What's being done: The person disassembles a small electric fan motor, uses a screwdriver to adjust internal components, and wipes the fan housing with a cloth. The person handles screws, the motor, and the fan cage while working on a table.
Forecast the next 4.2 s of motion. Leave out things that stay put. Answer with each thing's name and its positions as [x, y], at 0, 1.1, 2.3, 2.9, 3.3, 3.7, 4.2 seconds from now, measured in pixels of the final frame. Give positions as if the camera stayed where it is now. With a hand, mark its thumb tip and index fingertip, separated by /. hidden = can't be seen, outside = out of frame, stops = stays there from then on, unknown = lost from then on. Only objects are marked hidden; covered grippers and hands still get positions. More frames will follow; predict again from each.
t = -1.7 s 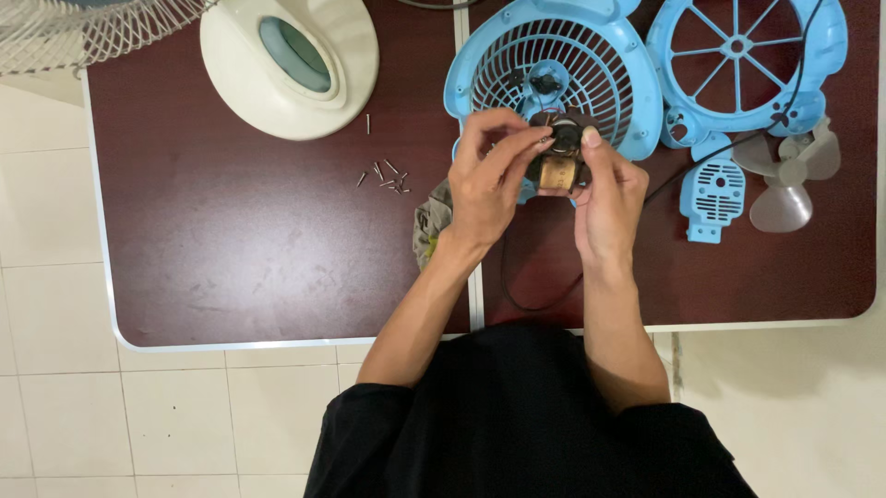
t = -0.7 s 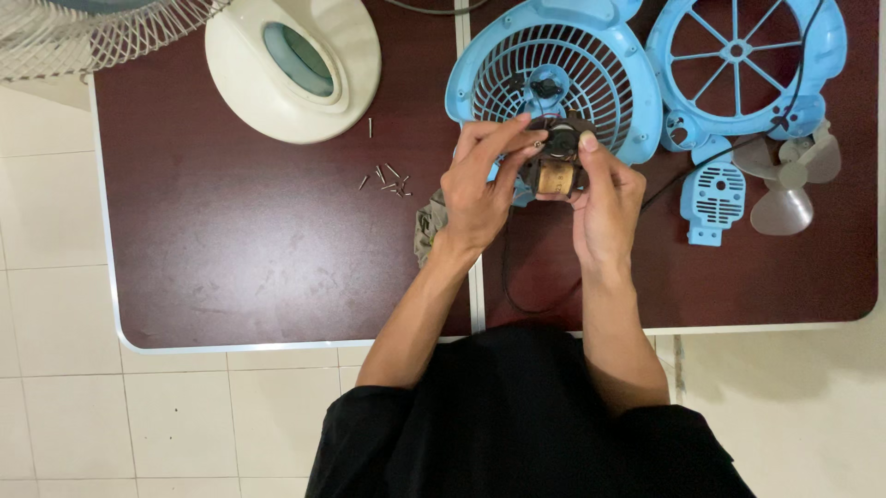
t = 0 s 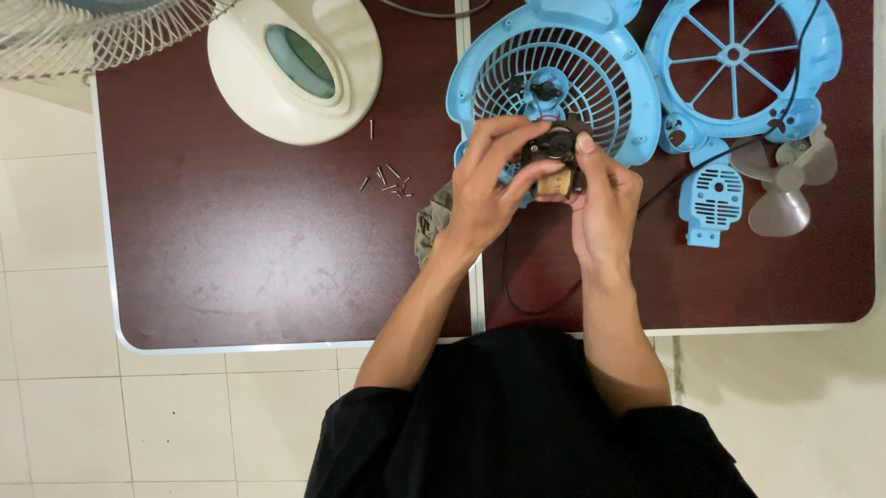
long silver screw: [371, 129] [371, 129] hidden [566, 151] stops
left hand: [543, 167]/[536, 133] [526, 157]/[517, 122] [377, 117]/[379, 119] [556, 161]/[565, 155] [555, 161]/[562, 150] stops
right hand: [589, 138]/[558, 140] [594, 135]/[561, 131] [591, 132]/[559, 133] [586, 137]/[564, 129] [581, 139]/[560, 141] [578, 149]/[599, 143] [565, 157]/[572, 148]

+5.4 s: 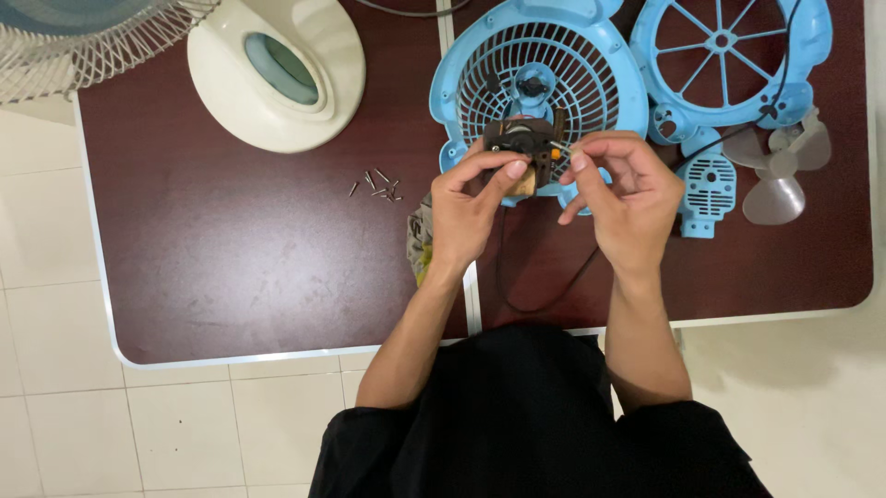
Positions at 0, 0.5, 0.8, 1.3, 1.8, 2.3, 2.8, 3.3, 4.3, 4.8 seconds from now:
small fan motor with copper coil: [519, 152] [521, 150] [521, 151] [523, 152] [518, 150] [525, 153] [529, 153] [534, 151] [540, 149] [545, 156]
long silver screw: [559, 147] [559, 145] [554, 144] [547, 154] [551, 150] [554, 146] [559, 148] [569, 146] [577, 145] [578, 165]
left hand: [523, 167]/[527, 156] [527, 170]/[536, 156] [528, 169]/[536, 155] [529, 174]/[541, 161] [522, 163]/[519, 167] [527, 167]/[516, 173] [528, 166]/[487, 167] [518, 153]/[513, 107] [515, 148]/[515, 111] [515, 170]/[510, 126]
right hand: [578, 157]/[582, 149] [569, 155]/[577, 146] [564, 158]/[559, 141] [554, 155]/[562, 150] [550, 147]/[561, 127] [587, 131]/[555, 116] [540, 163]/[542, 130] [557, 150]/[553, 123] [569, 154]/[561, 130] [565, 174]/[573, 133]

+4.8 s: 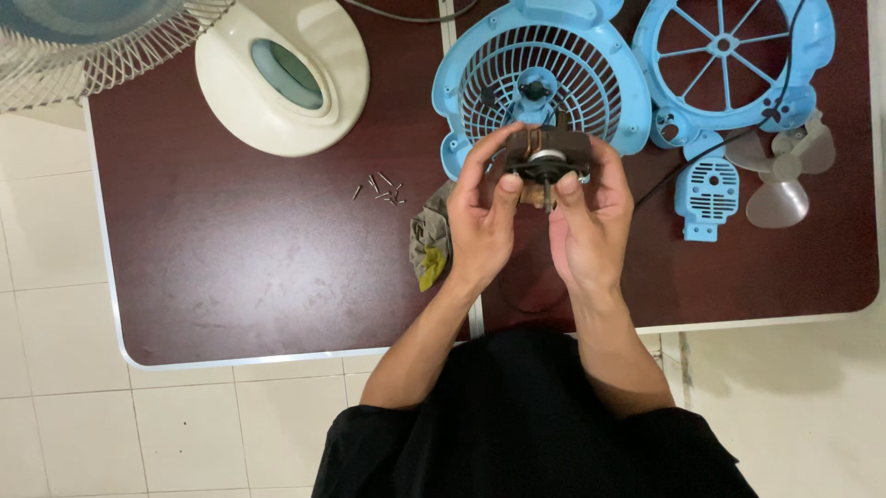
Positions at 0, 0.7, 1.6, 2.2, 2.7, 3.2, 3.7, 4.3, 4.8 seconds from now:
small fan motor with copper coil: [547, 159] [550, 167] [553, 163] [539, 152] [527, 138] [503, 127] [493, 129] [498, 158] [518, 171]
orange and black screwdriver: hidden hidden hidden hidden hidden [558, 140] [556, 137] [542, 125] [550, 141]
blue fan cage housing: [541, 94] [541, 94] [541, 94] [541, 94] [541, 94] [541, 94] [537, 106] [519, 105] [522, 114]
long silver screw: [580, 169] [583, 195] [591, 181] [573, 162] hidden hidden hidden hidden hidden
long silver screw: hidden [515, 193] [526, 181] [511, 166] [496, 144] [475, 130] hidden hidden hidden
left hand: [517, 173]/[513, 130] [537, 203]/[512, 131] [540, 193]/[524, 142] [536, 171]/[520, 131] [515, 146]/[518, 128] [492, 124]/[498, 114] [478, 121]/[487, 117] [484, 149]/[494, 149] [504, 158]/[513, 164]
right hand: [567, 177]/[575, 136] [565, 199]/[578, 143] [578, 183]/[576, 140] [561, 160]/[562, 124] [547, 141]/[546, 119] [563, 142]/[576, 121] [552, 140]/[566, 104] [535, 134]/[548, 95] [533, 149]/[544, 119]

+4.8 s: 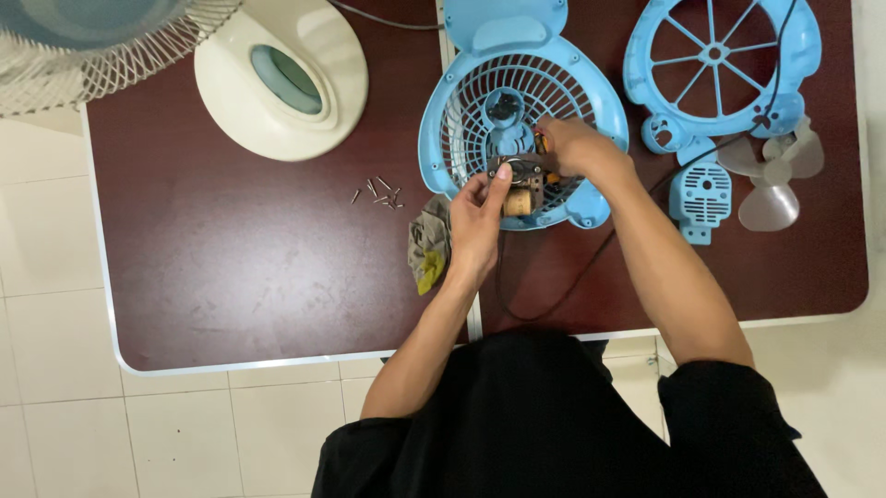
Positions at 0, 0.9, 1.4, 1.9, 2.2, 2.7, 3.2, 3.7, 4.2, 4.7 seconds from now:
orange and black screwdriver: [545, 155] [569, 133] [576, 131] [591, 129] [597, 134] [606, 191] [605, 196] [596, 197] [605, 188] [592, 202]
right hand: [529, 163]/[539, 134] [555, 139]/[571, 103] [561, 135]/[594, 110] [578, 121]/[605, 113] [580, 135]/[591, 125] [593, 196]/[606, 173] [587, 204]/[608, 186] [590, 220]/[608, 188] [603, 207]/[636, 183] [577, 221]/[607, 185]

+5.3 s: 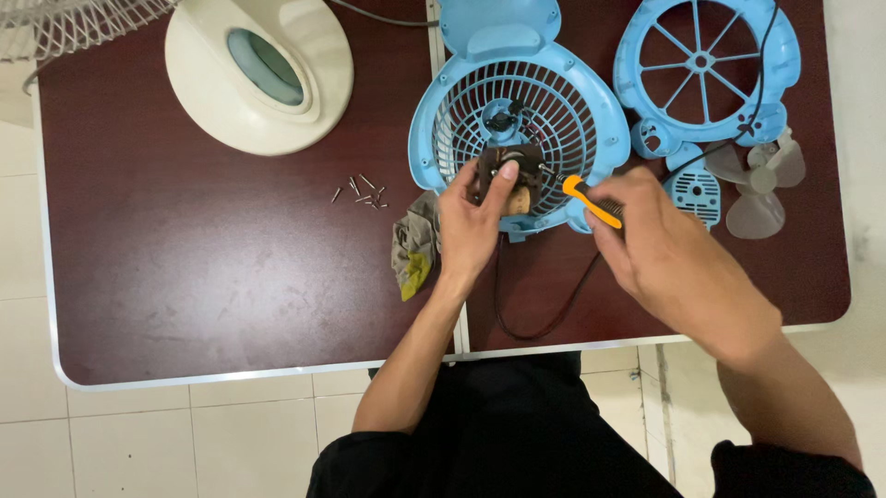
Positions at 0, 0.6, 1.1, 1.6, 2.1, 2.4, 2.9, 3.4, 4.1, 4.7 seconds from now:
orange and black screwdriver: [591, 201] [598, 186] [594, 186] [597, 182] [587, 188] [593, 182] [589, 184] stops
right hand: [585, 227]/[608, 189] [578, 208]/[621, 173] [589, 211]/[614, 175] [590, 201]/[625, 178] [577, 217]/[614, 168] [581, 207]/[614, 156] [584, 210]/[616, 177] [572, 205]/[599, 173] [580, 202]/[601, 169] [582, 218]/[601, 171]

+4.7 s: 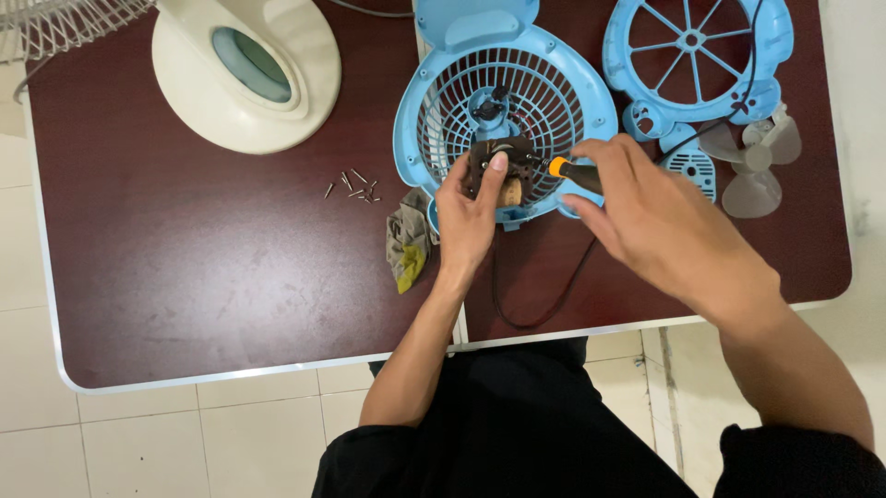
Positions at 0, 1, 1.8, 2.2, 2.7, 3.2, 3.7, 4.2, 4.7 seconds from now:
orange and black screwdriver: [576, 173] [578, 182] [570, 189] [579, 188] [584, 186] [581, 179] [615, 179] [611, 182] [572, 185]
left hand: [501, 159]/[503, 153] [505, 163]/[503, 155] [500, 165]/[496, 150] [502, 164]/[501, 151] [503, 164]/[501, 151] [501, 159]/[508, 151] [510, 161]/[519, 150] [515, 162]/[519, 146] [515, 158]/[507, 136]
right hand: [573, 207]/[591, 159] [565, 198]/[579, 164] [560, 202]/[565, 171] [562, 199]/[568, 173] [562, 198]/[569, 170] [563, 191]/[570, 163] [591, 189]/[609, 163] [589, 192]/[596, 167] [597, 203]/[572, 163]

